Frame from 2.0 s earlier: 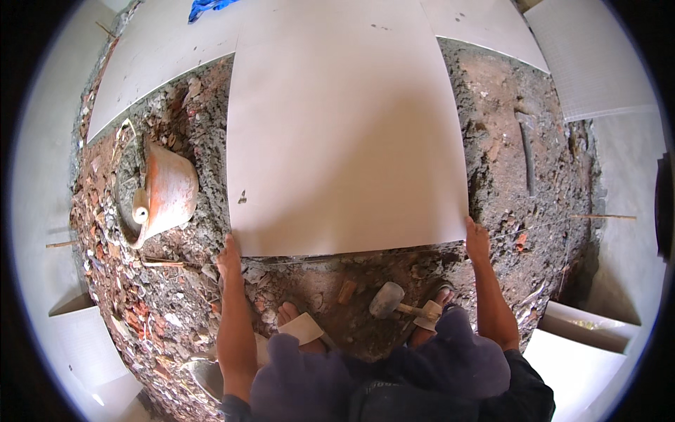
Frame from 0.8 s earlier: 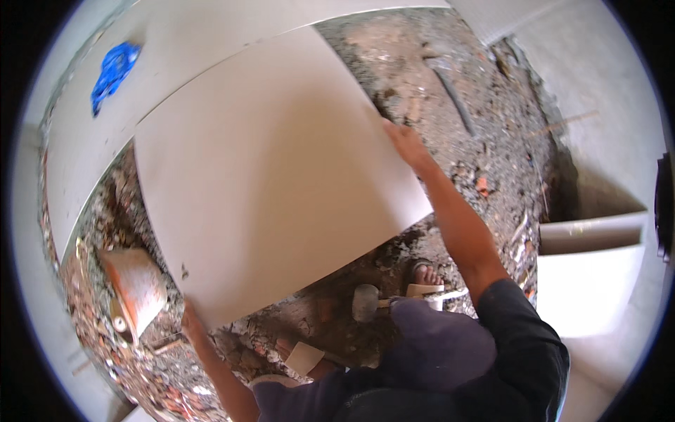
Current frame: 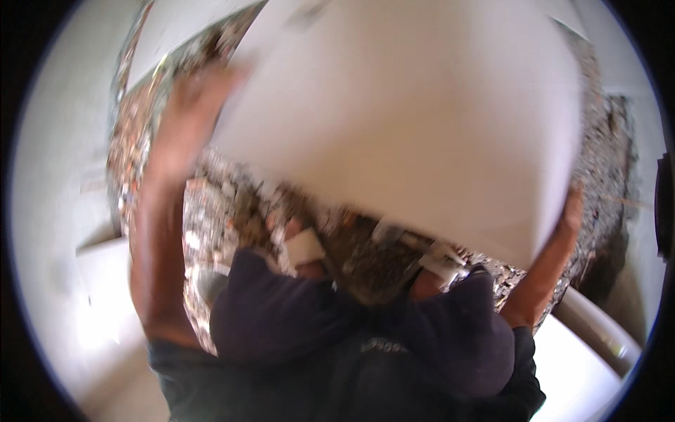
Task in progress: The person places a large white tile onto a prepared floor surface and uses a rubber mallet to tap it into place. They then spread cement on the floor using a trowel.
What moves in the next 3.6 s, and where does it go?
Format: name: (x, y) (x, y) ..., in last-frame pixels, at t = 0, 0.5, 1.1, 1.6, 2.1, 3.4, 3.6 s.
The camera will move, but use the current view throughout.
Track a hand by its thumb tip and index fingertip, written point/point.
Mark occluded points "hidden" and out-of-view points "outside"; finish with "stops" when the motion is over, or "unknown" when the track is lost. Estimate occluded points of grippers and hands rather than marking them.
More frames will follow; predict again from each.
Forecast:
large white floor tile: (406, 105) (618, 252) (622, 289) hidden hidden (586, 355) (580, 350)
thin guide string: (576, 196) (576, 196) (576, 196) (576, 196) (576, 196) (528, 173) (525, 170)
right hand: (569, 182)/(557, 187) (559, 245)/(551, 246) (521, 294)/(506, 291) (591, 330)/(587, 310) unknown

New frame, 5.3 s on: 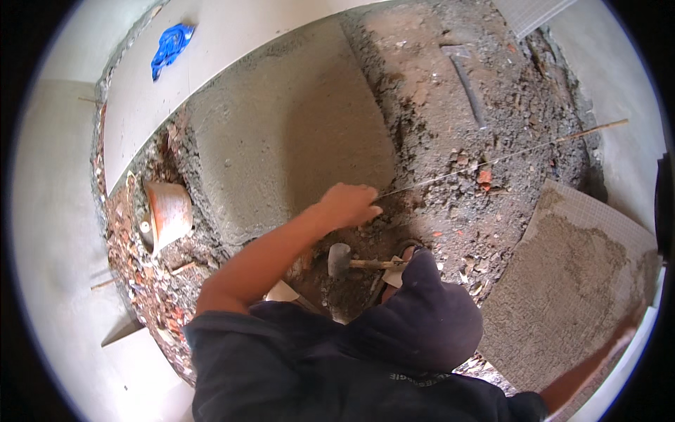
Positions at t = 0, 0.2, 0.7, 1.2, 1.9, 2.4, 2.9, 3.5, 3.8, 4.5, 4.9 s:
large white floor tile: (570, 290) (503, 243) stops
trowel with wooden handle: (146, 228) (146, 228) (146, 228) (139, 233) (279, 123) (327, 104) (304, 105) (306, 123) (332, 93) (302, 107) (291, 157)
thin guide string: (395, 192) (307, 230) stops
left hand: (378, 212)/(366, 202) (272, 225)/(263, 214) (189, 286)/(192, 287) (186, 326)/(189, 320) (197, 275)/(201, 270) (219, 264)/(224, 260) (224, 259)/(229, 257) (226, 257)/(231, 254) (224, 258)/(230, 256) (224, 253)/(230, 250) (222, 252)/(229, 248)
right hand: (634, 311)/(644, 302) (522, 223)/(528, 211) (382, 235)/(391, 223) (146, 229)/(148, 219) (304, 156)/(317, 147) (349, 126)/(368, 120) (327, 120)/(345, 114) (326, 135)/(345, 128) (343, 112)/(363, 107) (315, 125)/(336, 117) (311, 173)/(329, 167)

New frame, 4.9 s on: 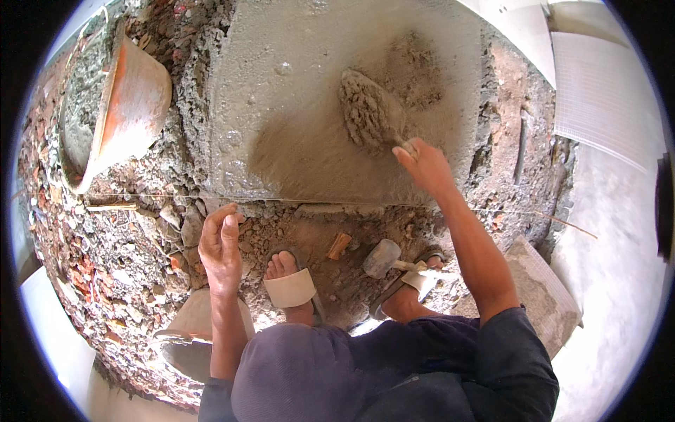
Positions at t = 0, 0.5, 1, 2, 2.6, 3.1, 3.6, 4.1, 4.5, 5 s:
trowel with wooden handle: (378, 116) (387, 105) outside (430, 27) (373, 88) (367, 53) (383, 70) (434, 97) (394, 148) (383, 153)
left hand: (228, 218)/(232, 209) (159, 151)/(146, 153) (147, 164)/(137, 173) unknown
right hand: (397, 150)/(411, 152) (417, 139)/(421, 148) (467, 29)/(476, 28) (448, 58)/(457, 65) (412, 106)/(425, 106) (398, 80)/(414, 86) (410, 98)/(425, 102) (441, 134)/(448, 140) (413, 184)/(422, 188) (388, 187)/(399, 194)

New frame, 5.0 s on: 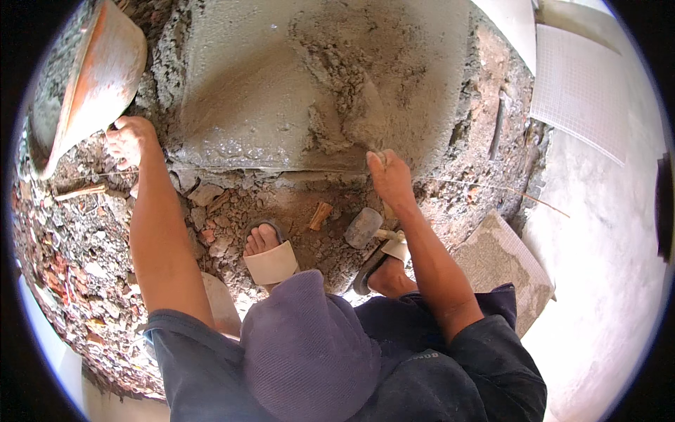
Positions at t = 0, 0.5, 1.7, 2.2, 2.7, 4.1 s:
trowel with wooden handle: (365, 121) (313, 84) outside outside outside outside
left hand: (119, 120)/(112, 131) (122, 122)/(111, 135) (128, 133)/(119, 148) (127, 131)/(118, 145) (122, 132)/(113, 147) (120, 131)/(110, 145)
right hand: (371, 155)/(380, 163) (327, 114)/(333, 126) outside outside outside outside/(398, 4)

